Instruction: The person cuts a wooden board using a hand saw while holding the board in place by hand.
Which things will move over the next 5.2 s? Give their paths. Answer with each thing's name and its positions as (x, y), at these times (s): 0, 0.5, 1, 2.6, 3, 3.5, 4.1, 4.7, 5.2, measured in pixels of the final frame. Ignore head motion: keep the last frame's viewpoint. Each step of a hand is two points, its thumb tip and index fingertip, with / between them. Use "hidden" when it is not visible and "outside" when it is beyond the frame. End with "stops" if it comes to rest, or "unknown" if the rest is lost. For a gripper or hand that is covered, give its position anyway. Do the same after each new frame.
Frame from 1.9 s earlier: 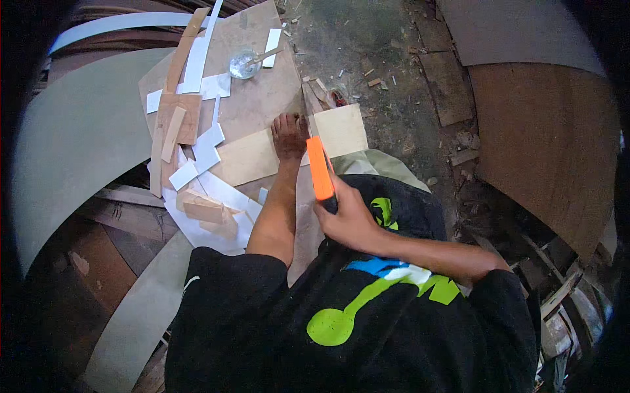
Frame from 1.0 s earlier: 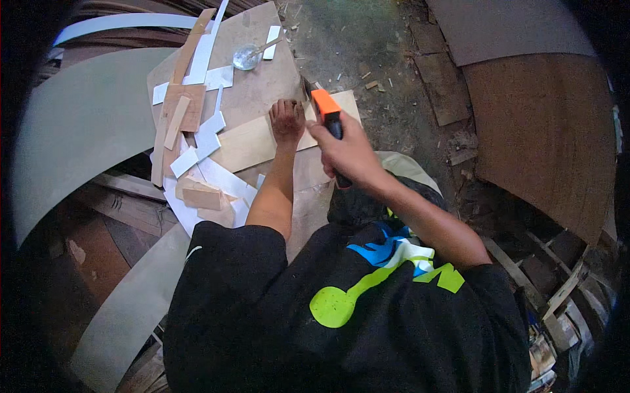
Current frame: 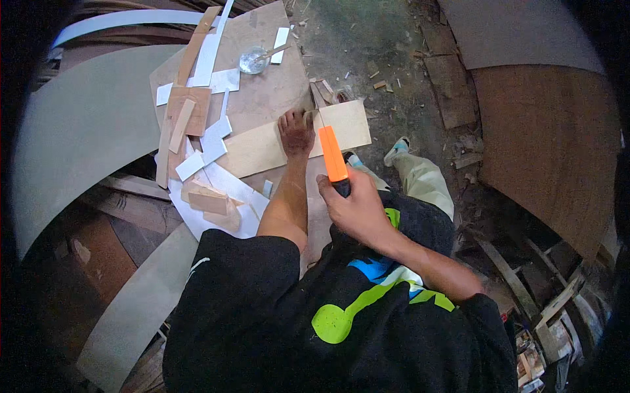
hand saw with orange and black handle: (332, 151) (331, 125) (333, 125) (328, 104) (324, 108) (327, 99) (326, 103) (323, 96) (325, 113)
right hand: (320, 175)/(329, 184) (319, 148)/(325, 157) (319, 143)/(326, 156) (319, 120)/(322, 130) (314, 126)/(320, 137) (313, 120)/(319, 132) (317, 122)/(323, 133) (316, 118)/(321, 129) (309, 126)/(315, 137)

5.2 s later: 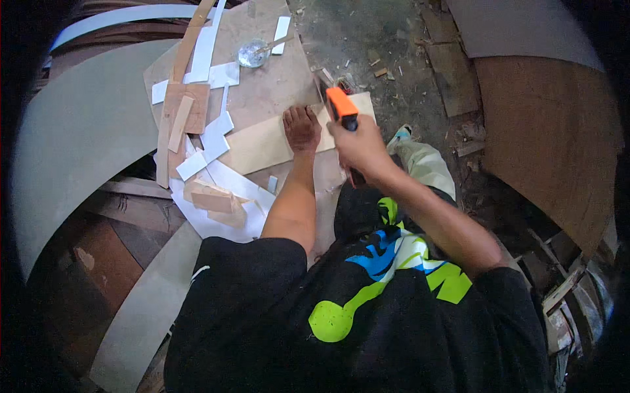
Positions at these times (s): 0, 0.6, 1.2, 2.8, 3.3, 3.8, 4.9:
hand saw with orange and black handle: (340, 103) (335, 108) (340, 88) (345, 110) (334, 92) (335, 116) (344, 105)
right hand: (323, 117)/(329, 128) (324, 121)/(329, 131) (330, 105)/(334, 115) (333, 149)/(338, 140) (326, 116)/(329, 109) (326, 140)/(331, 136) (336, 133)/(343, 135)

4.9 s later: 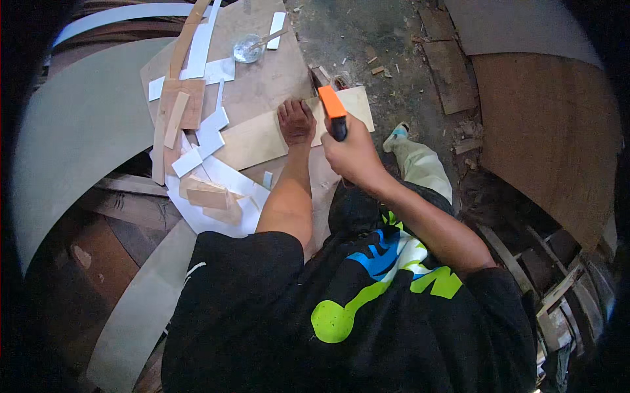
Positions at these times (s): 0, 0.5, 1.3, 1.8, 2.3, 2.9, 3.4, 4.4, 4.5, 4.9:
hand saw with orange and black handle: (331, 102) (320, 79) (332, 98) (308, 85) (325, 109) (331, 98) (328, 91) (326, 90) (313, 83) (314, 79)
right hand: (324, 131)/(331, 132) (315, 103)/(322, 103) (324, 126)/(330, 128) (305, 106)/(310, 104) (316, 145)/(323, 143) (322, 132)/(329, 129) (320, 118)/(325, 116) (319, 116)/(324, 115) (313, 105)/(318, 104) (287, 51)/(295, 51)

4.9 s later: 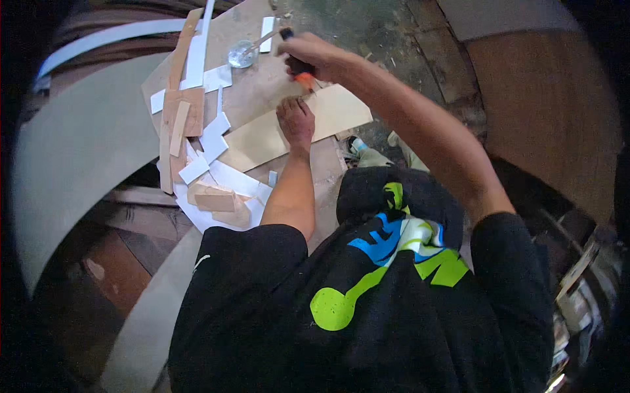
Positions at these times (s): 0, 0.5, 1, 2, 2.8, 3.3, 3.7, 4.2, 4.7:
hand saw with orange and black handle: (303, 77) (302, 73) (307, 75) (306, 76) (312, 89) (326, 81) (319, 85) (316, 91) (314, 76)
right hand: (274, 52)/(282, 52) (275, 50)/(282, 50) (278, 50)/(284, 53) (288, 69)/(298, 75) (289, 86)/(300, 94) (319, 102)/(323, 100) (314, 108)/(315, 103) (311, 113)/(313, 109) (310, 97)/(313, 93)

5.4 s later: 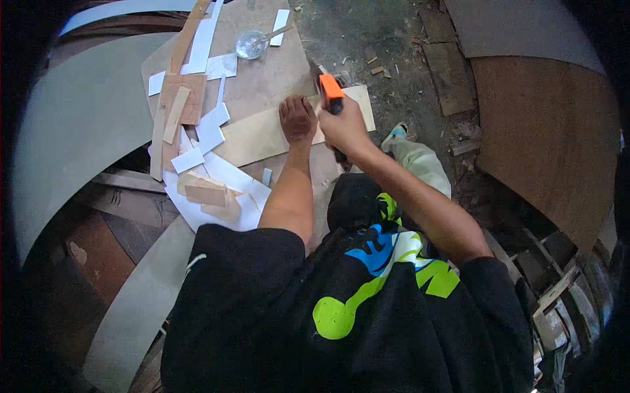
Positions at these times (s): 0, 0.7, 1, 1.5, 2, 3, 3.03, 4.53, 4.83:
hand saw with orange and black handle: (330, 88) (335, 102) (330, 115) (329, 87) (351, 125) (343, 89) (344, 92) (320, 72) (325, 72)
right hand: (322, 105)/(325, 104) (325, 121)/(326, 117) (325, 140)/(324, 135) (326, 119)/(324, 113) (343, 157)/(344, 148) (315, 36)/(321, 49) (313, 42)/(320, 55) (303, 62)/(310, 69) (307, 68)/(313, 74)

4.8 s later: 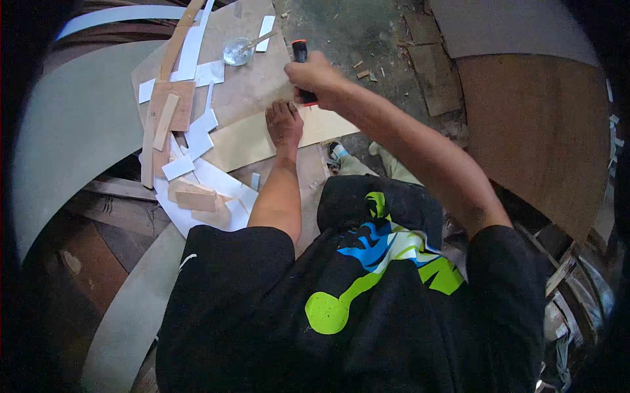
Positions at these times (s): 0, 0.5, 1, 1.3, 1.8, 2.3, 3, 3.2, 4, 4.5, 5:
hand saw with orange and black handle: (304, 77) (309, 80) (309, 82) (314, 79) (303, 88) (315, 80) (308, 87) (300, 84) (310, 77) (304, 83) (294, 68)
right hand: (287, 75)/(293, 79) (287, 82)/(292, 87) (290, 79)/(296, 81) (292, 77)/(301, 81) (293, 89)/(298, 90) (292, 76)/(297, 79) (289, 84)/(292, 81) (290, 81)/(295, 80) (293, 77)/(298, 80) (290, 80)/(295, 81) (271, 38)/(274, 40)

